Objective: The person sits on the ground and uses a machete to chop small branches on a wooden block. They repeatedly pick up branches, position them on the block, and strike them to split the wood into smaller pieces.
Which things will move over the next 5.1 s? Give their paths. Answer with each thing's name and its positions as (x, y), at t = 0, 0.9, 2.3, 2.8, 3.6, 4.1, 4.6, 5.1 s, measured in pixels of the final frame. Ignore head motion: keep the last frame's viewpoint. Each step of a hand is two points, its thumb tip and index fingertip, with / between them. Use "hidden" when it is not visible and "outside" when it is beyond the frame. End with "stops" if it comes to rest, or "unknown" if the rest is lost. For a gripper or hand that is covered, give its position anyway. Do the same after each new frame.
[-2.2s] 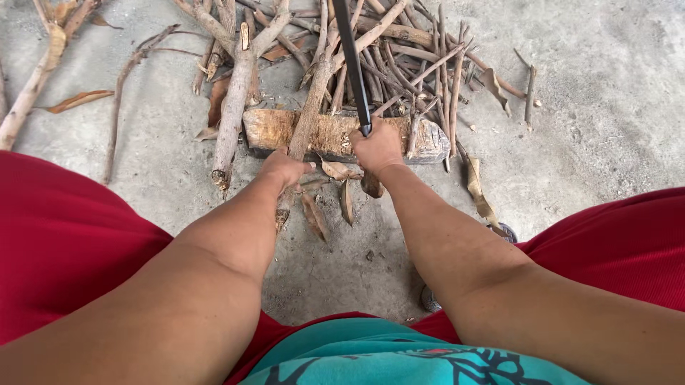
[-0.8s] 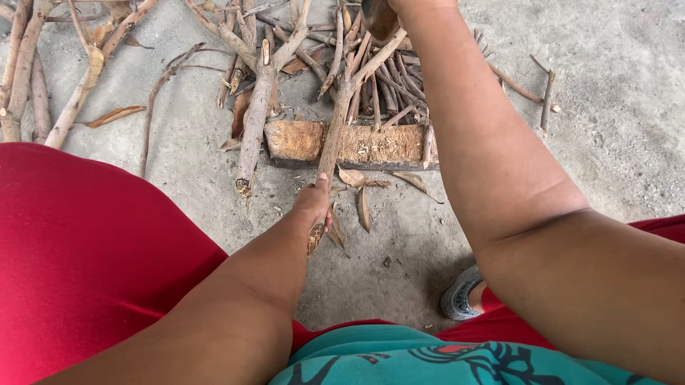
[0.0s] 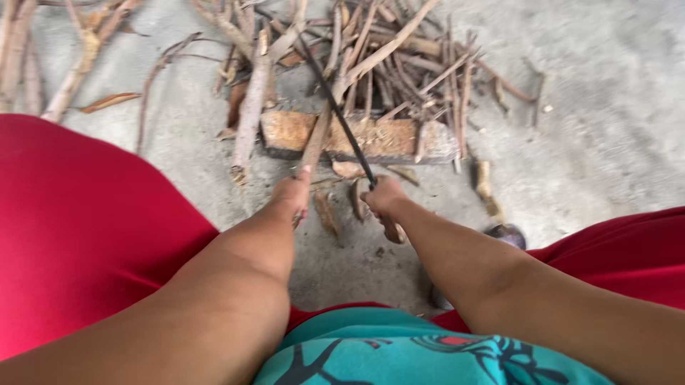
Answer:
black-bladed machete with wooden handle: (342, 123) (341, 129) (341, 131) (375, 15) (355, 117) (356, 67) (338, 130) (345, 130)
left hand: (302, 164)/(299, 200) (300, 173)/(298, 201) (303, 168)/(294, 195) (306, 170)/(298, 199) (307, 163)/(298, 187) (303, 166)/(298, 196) (304, 160)/(289, 168) (313, 163)/(299, 169)
right hand: (355, 189)/(363, 194) (355, 196)/(363, 201) (355, 188)/(365, 198) (347, 45)/(360, 59) (356, 165)/(362, 173) (358, 97)/(365, 111) (348, 176)/(350, 182) (348, 175)/(358, 182)

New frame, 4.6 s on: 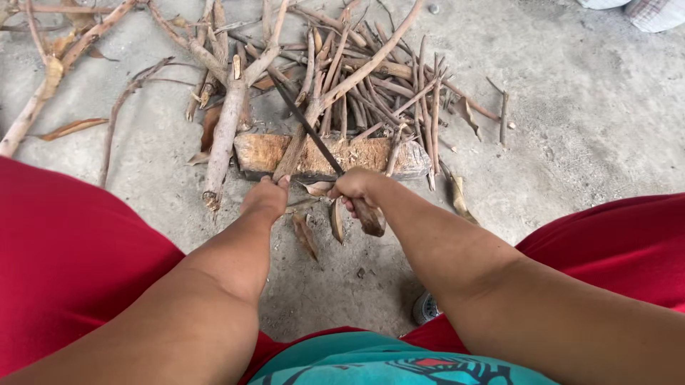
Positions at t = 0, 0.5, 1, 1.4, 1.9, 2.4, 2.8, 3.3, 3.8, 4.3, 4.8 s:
black-bladed machete with wooden handle: (320, 145) (326, 146) (347, 47) (325, 149) (321, 153) (319, 133) (355, 21) (330, 149) (361, 39) (333, 149) (310, 87)
long forked tan branch: (312, 112) (316, 109) (318, 106) (321, 112) (318, 114) (321, 109) (324, 111) (328, 114) (326, 116) (326, 116) (320, 115)
left hand: (287, 176)/(272, 184) (296, 178)/(282, 185) (296, 182)/(283, 189) (294, 181)/(280, 191) (285, 201)/(281, 207) (296, 191)/(280, 172) (285, 193)/(278, 182) (284, 195)/(278, 181) (283, 192)/(276, 169) (276, 179)/(274, 179) (302, 200)/(299, 204)
right hand: (331, 190)/(333, 196) (330, 189)/(341, 196) (335, 119)/(340, 127) (338, 192)/(341, 198) (331, 206)/(345, 211) (326, 196)/(337, 203) (328, 26)/(333, 44) (342, 205)/(349, 204) (354, 6)/(356, 31) (339, 195)/(341, 198) (331, 157)/(338, 149)

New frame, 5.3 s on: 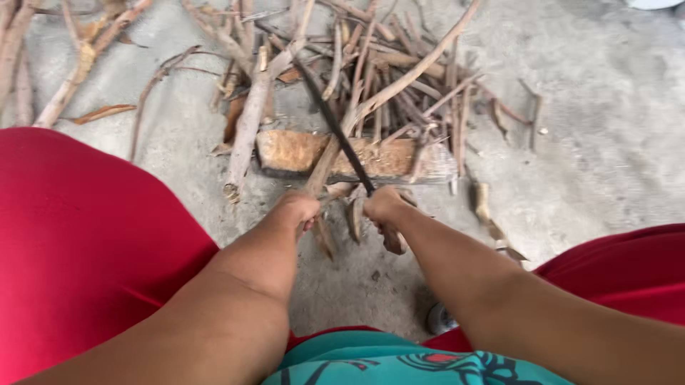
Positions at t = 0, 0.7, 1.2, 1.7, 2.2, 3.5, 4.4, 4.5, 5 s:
black-bladed machete with wooden handle: (346, 147) (337, 138) (339, 137) (363, 35) (329, 144) (346, 88) (342, 124) (362, 73) (341, 145)
long forked tan branch: (350, 118) (340, 107) (341, 107) (337, 109) (334, 112) (333, 112) (325, 115) (338, 109) (338, 116)
left hand: (315, 207)/(312, 214) (297, 207)/(295, 213) (303, 208)/(300, 214) (301, 203)/(299, 211) (296, 206)/(293, 217) (309, 196)/(304, 201) (298, 199)/(295, 205) (303, 197)/(299, 202) (305, 200)/(301, 204)
right hand: (364, 187)/(370, 192) (350, 198)/(360, 198) (351, 180)/(362, 181) (364, 57)/(361, 86) (350, 190)/(358, 210) (352, 122)/(355, 152) (349, 137)/(352, 161) (363, 87)/(361, 123) (355, 168)/(364, 189)

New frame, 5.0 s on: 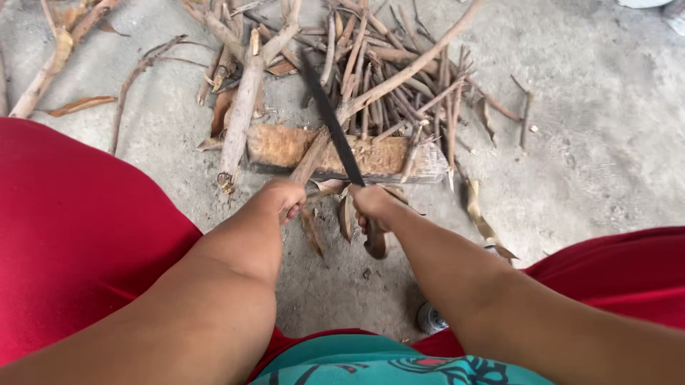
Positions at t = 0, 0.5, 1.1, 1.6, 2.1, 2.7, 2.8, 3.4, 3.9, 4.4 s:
black-bladed machete with wooden handle: (341, 144) (378, 59) (341, 143) (373, 47) (343, 143) (351, 108) (353, 92) (345, 112) (337, 137) (362, 46)
long forked tan branch: (338, 115) (336, 107) (329, 112) (335, 102) (334, 109) (341, 111) (341, 109) (352, 104) (344, 103) (342, 101)
left hand: (304, 198)/(300, 203) (303, 199)/(299, 203) (297, 196)/(295, 203) (294, 198)/(290, 203) (292, 191)/(281, 195) (305, 177)/(294, 164) (308, 173)/(298, 175) (295, 183)/(286, 175) (284, 181)/(283, 173) (283, 178)/(280, 172)
right hand: (355, 167)/(363, 188) (381, 33)/(374, 68) (345, 168)/(352, 190) (365, 78)/(370, 95) (339, 170)/(349, 182) (348, 165)/(358, 176) (350, 159)/(359, 169) (346, 164)/(358, 178) (346, 194)/(359, 205) (358, 51)/(358, 69)

